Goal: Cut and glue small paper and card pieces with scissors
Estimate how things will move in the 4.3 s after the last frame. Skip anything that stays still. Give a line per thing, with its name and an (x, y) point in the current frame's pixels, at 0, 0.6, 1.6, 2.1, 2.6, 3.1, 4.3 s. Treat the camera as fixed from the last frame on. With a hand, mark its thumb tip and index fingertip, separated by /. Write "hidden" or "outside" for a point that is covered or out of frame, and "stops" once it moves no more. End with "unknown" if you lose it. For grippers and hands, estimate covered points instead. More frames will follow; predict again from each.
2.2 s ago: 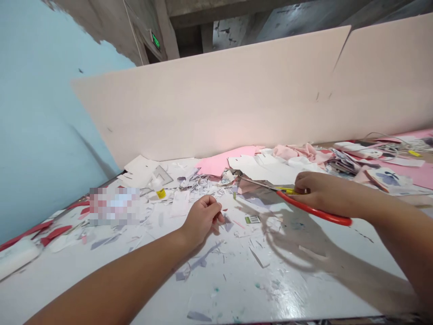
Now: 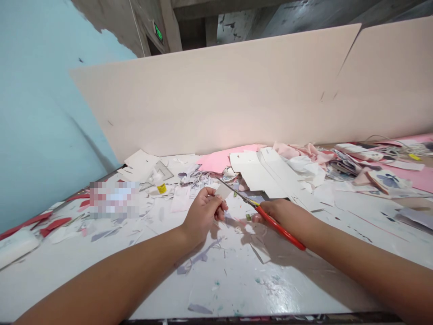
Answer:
red and yellow scissors: (257, 207) (255, 203) (265, 202) stops
small white card piece: (224, 191) (242, 218) (246, 223) (245, 219) (251, 209) (247, 211) (242, 221)
pale pink floral paper piece: (181, 198) (181, 198) (184, 197) (193, 193) (234, 205) (232, 205) (235, 211)
left hand: (222, 196)/(217, 197) (235, 213)/(238, 209) (179, 208)/(180, 198) (190, 201)/(187, 198) (236, 211)/(237, 201) (235, 210)/(234, 199) (237, 215)/(235, 205)
right hand: (250, 217)/(266, 225) (261, 205)/(265, 205) (250, 220)/(253, 225) (251, 215)/(249, 219) (255, 204)/(259, 203) (251, 206)/(257, 207) (247, 217)/(250, 218)

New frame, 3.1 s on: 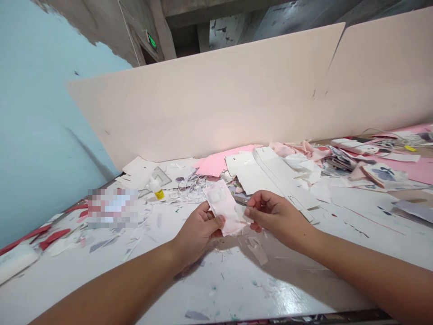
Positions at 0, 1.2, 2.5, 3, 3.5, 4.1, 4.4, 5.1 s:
small white card piece: (241, 213) (237, 224) (233, 219) (228, 213) (229, 217) (228, 213) (228, 215) (226, 221)
pale pink floral paper piece: (225, 209) (227, 214) (222, 210) (216, 205) (218, 211) (214, 210) (214, 211) (215, 216)
left hand: (229, 213)/(228, 202) (230, 218)/(229, 208) (235, 225)/(232, 207) (235, 223)/(237, 215) (230, 228)/(241, 234) (231, 223)/(244, 230) (231, 224)/(244, 231) (238, 229)/(248, 223)
right hand: (244, 208)/(251, 208) (241, 219)/(244, 220) (238, 210)/(239, 209) (233, 216)/(230, 202) (238, 215)/(232, 207) (235, 218)/(229, 205) (236, 221)/(231, 212) (234, 215)/(239, 223)

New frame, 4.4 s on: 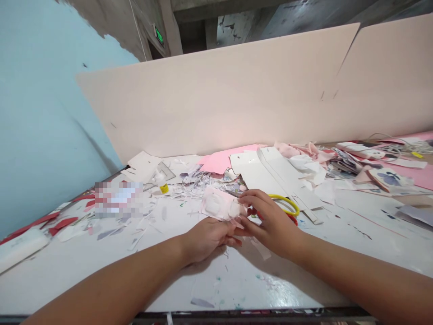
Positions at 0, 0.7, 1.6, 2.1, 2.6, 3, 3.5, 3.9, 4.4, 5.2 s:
small white card piece: (234, 210) (232, 216) (239, 216) (239, 217) (239, 218) (239, 225) (243, 232) (243, 241) (247, 252) (247, 254)
pale pink floral paper piece: (223, 205) (224, 210) (228, 208) (230, 209) (229, 209) (230, 212) (239, 217) (242, 224) (247, 238) (247, 241)
left hand: (238, 219)/(250, 226) (245, 224)/(254, 219) (240, 224)/(248, 224) (243, 222)/(248, 220) (244, 224)/(249, 219) (238, 223)/(246, 224) (240, 222)/(239, 218) (243, 226)/(244, 225) (246, 239)/(250, 235) (243, 242)/(247, 239)
right hand: (242, 216)/(238, 207) (241, 211)/(245, 218) (245, 205)/(246, 210) (242, 209)/(243, 208) (242, 210)/(243, 209) (239, 211)/(238, 203) (240, 209)/(245, 217) (247, 203)/(244, 206) (253, 212)/(259, 214) (256, 210)/(261, 212)

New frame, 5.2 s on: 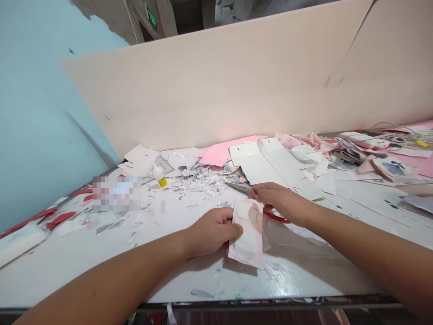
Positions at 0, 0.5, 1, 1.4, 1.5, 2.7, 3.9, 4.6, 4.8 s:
small white card piece: (247, 246) (248, 234) (246, 223) (240, 222) (241, 221) hidden hidden hidden hidden
pale pink floral paper piece: (247, 233) (247, 219) (242, 209) (238, 208) (239, 208) (246, 208) (238, 199) (242, 218) (241, 220)
left hand: (243, 234)/(247, 231) (245, 220)/(245, 220) (237, 206)/(238, 210) (233, 204)/(235, 203) (233, 205)/(236, 206) (233, 206)/(241, 199) (227, 197)/(225, 199) (223, 196)/(223, 192) (223, 197)/(221, 200)
right hand: (256, 202)/(262, 204) (252, 189)/(253, 199) (243, 207)/(235, 203) (241, 206)/(236, 205) (241, 205)/(236, 204) (249, 198)/(241, 193) (243, 201)/(249, 203) (240, 207)/(245, 214) (241, 214)/(247, 219)

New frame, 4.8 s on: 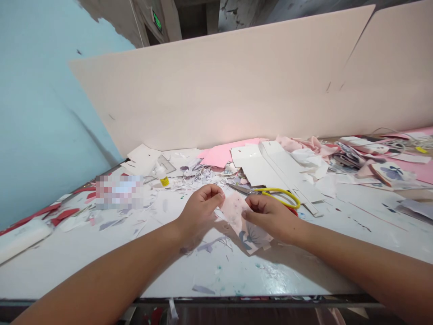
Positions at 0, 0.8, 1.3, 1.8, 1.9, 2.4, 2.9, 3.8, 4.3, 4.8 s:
red and yellow scissors: (259, 194) (259, 194) (259, 194) (259, 194) (259, 194) (259, 194) (259, 195) (265, 174) (259, 185) (252, 196)
pale pink floral paper piece: (242, 219) (246, 196) (249, 194) (250, 223) (245, 223) (237, 215) (220, 198) (216, 190) (221, 191) (224, 191)
left hand: (225, 196)/(223, 200) (231, 205)/(227, 202) (224, 194)/(222, 204) (232, 209)/(234, 205) (234, 206)/(230, 208) (235, 208)/(236, 204) (224, 191)/(223, 196) (213, 182)/(216, 187) (216, 184)/(219, 185) (218, 188)/(219, 189)
right hand: (242, 213)/(248, 218) (249, 188)/(255, 194) (250, 187)/(253, 191) (244, 211)/(249, 215) (244, 204)/(246, 207) (246, 205)/(245, 187) (269, 203)/(269, 201) (263, 187)/(271, 179) unknown

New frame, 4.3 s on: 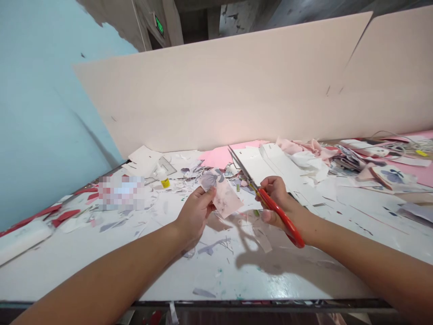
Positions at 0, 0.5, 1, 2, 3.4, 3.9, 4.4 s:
red and yellow scissors: (260, 188) (253, 199) (253, 201) (255, 200) (255, 203) (254, 204) (258, 194)
left hand: (217, 186)/(221, 188) (219, 190)/(220, 191) (222, 191)/(223, 195) stops

